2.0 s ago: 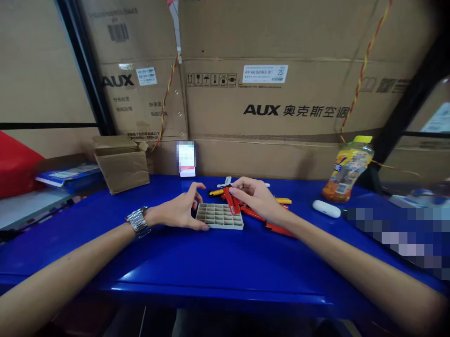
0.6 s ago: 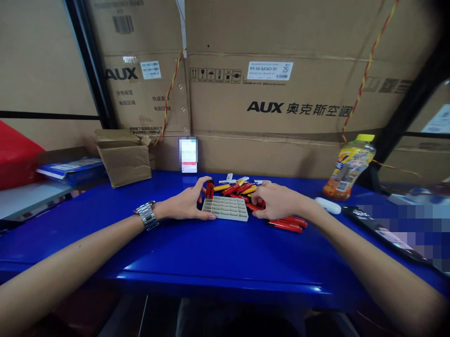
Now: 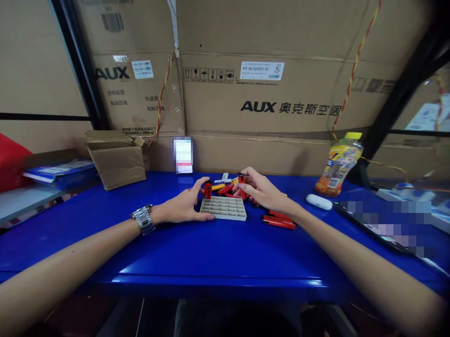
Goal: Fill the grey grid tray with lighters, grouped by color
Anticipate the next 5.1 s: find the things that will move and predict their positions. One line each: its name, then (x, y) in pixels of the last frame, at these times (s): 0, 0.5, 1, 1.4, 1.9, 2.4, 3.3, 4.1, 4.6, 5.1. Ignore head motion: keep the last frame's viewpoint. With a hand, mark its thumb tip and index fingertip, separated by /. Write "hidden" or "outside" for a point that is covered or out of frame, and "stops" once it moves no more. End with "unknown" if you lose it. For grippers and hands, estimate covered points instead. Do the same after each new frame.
red lighter: (243, 185) (245, 189) (251, 187) (251, 186) (230, 186) (216, 193) (209, 192) stops
red lighter: (278, 222) (278, 222) (278, 222) (278, 222) (278, 222) (278, 222) (278, 222) (278, 222) (281, 224) (239, 202)
right hand: (240, 184)/(240, 183) (238, 178)/(250, 193) (237, 182)/(247, 195) (236, 180)/(248, 193) (224, 187)/(227, 188) (223, 191)/(219, 193) (230, 188)/(223, 186) (235, 190)/(230, 182) (272, 226)/(270, 220) (238, 190)/(233, 191)

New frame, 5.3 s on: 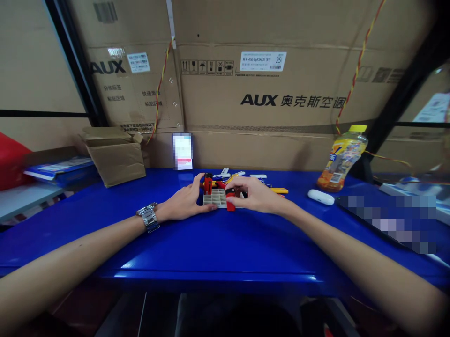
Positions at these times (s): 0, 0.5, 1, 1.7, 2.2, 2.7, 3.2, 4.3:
red lighter: (231, 199) (240, 185) (244, 184) (244, 183) (237, 186) (215, 189) (208, 190) (208, 191)
right hand: (228, 199)/(226, 196) (231, 173)/(235, 184) (229, 181)/(239, 192) (230, 179)/(242, 192) (235, 167)/(227, 187) (218, 184)/(215, 187) (217, 188)/(210, 176) unknown

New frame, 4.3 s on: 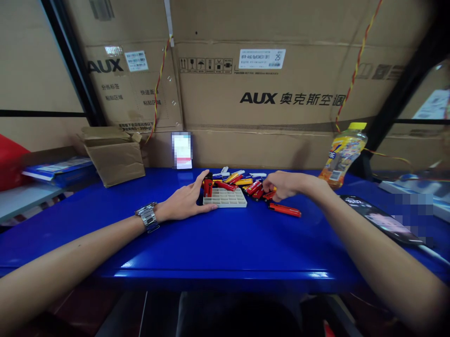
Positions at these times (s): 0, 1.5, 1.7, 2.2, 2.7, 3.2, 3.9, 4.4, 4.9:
red lighter: hidden (243, 181) (247, 180) (248, 180) (245, 181) (226, 188) (210, 191) stops
red lighter: (285, 210) (285, 210) (285, 210) (285, 210) (285, 210) (285, 210) (285, 210) (285, 210) (276, 206)

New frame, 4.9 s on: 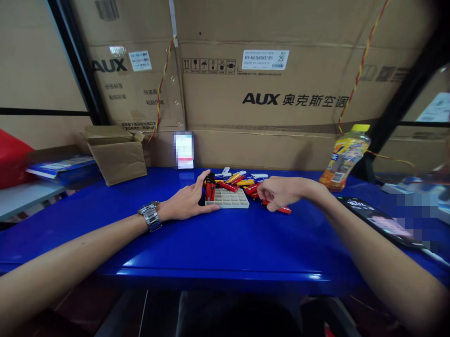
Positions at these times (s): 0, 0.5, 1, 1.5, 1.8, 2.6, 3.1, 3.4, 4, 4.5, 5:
grey grid tray: (227, 198) (227, 198) (227, 198) (227, 198) (228, 199) (227, 201) (225, 201) (226, 200) (223, 195) (225, 195) (220, 191)
red lighter: (278, 207) (245, 170) (249, 176) (249, 176) (242, 183) (216, 192) (211, 193) (211, 194) (197, 185) stops
red lighter: (229, 186) (229, 186) (229, 186) (229, 186) (229, 186) hidden hidden hidden (230, 185) (233, 171) (229, 178)
left hand: (218, 206)/(210, 170) (218, 206)/(210, 170) (217, 206)/(211, 171) (218, 206)/(211, 171) (219, 206)/(211, 171) (218, 206)/(211, 172) (218, 206)/(210, 171) (217, 206)/(213, 169) (211, 199)/(205, 166) (216, 200)/(219, 184) (216, 189)/(212, 186)
right hand: (270, 205)/(266, 203) (241, 168)/(237, 172) (237, 175)/(248, 186) (237, 174)/(249, 185) (236, 168)/(240, 188) (218, 184)/(221, 185) (217, 187)/(218, 186) (219, 183)/(218, 186) (230, 186)/(228, 187) (235, 173)/(230, 174) (229, 179)/(224, 179)

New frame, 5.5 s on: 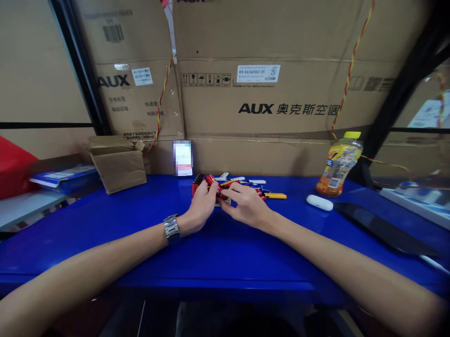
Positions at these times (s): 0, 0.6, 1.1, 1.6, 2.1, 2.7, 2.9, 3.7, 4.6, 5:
red lighter: (215, 185) (217, 198) (216, 196) (217, 196) (218, 191) (221, 180) (207, 181) stops
red lighter: hidden hidden hidden hidden hidden hidden hidden (227, 184) (216, 191) (213, 188)
left hand: (217, 181)/(220, 185) (222, 182)/(220, 203) (228, 193)/(218, 205) (229, 194)/(218, 204) (227, 187)/(223, 200) (234, 208)/(229, 212) (236, 211)/(230, 215) (237, 210)/(229, 216) (222, 188)/(223, 195) (217, 184)/(220, 193)
right hand: (221, 197)/(219, 196) (240, 186)/(241, 195) (239, 187)/(243, 197) (239, 188)/(242, 198) (225, 184)/(224, 192) (223, 172)/(226, 175) (211, 175)/(212, 178) (232, 188)/(222, 185) (222, 196)/(216, 187) (229, 187)/(224, 183)

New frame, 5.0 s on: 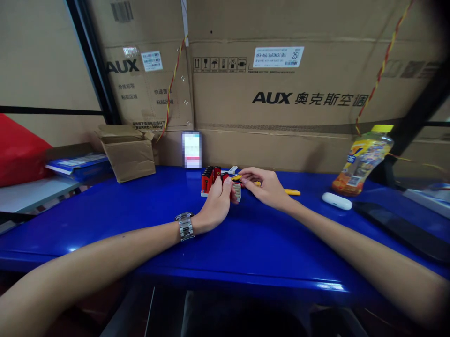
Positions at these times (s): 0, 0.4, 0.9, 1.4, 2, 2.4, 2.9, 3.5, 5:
red lighter: (226, 181) (227, 191) (228, 192) (228, 192) (229, 192) (230, 190) (231, 174) (216, 178) (216, 177)
left hand: (230, 177)/(234, 185) (243, 184)/(233, 203) (239, 193)/(230, 201) (241, 190)/(233, 203) (240, 194)/(231, 201) (240, 197)/(234, 200) (234, 195)/(231, 189) (244, 207)/(240, 210) (234, 177)/(235, 182)
right hand: (242, 180)/(237, 176) (241, 186)/(236, 185) (242, 188)/(236, 188) (242, 190)/(235, 191) (241, 188)/(235, 190) (234, 187)/(233, 190) (235, 164)/(235, 168) (216, 172)/(219, 176) (233, 180)/(231, 178)

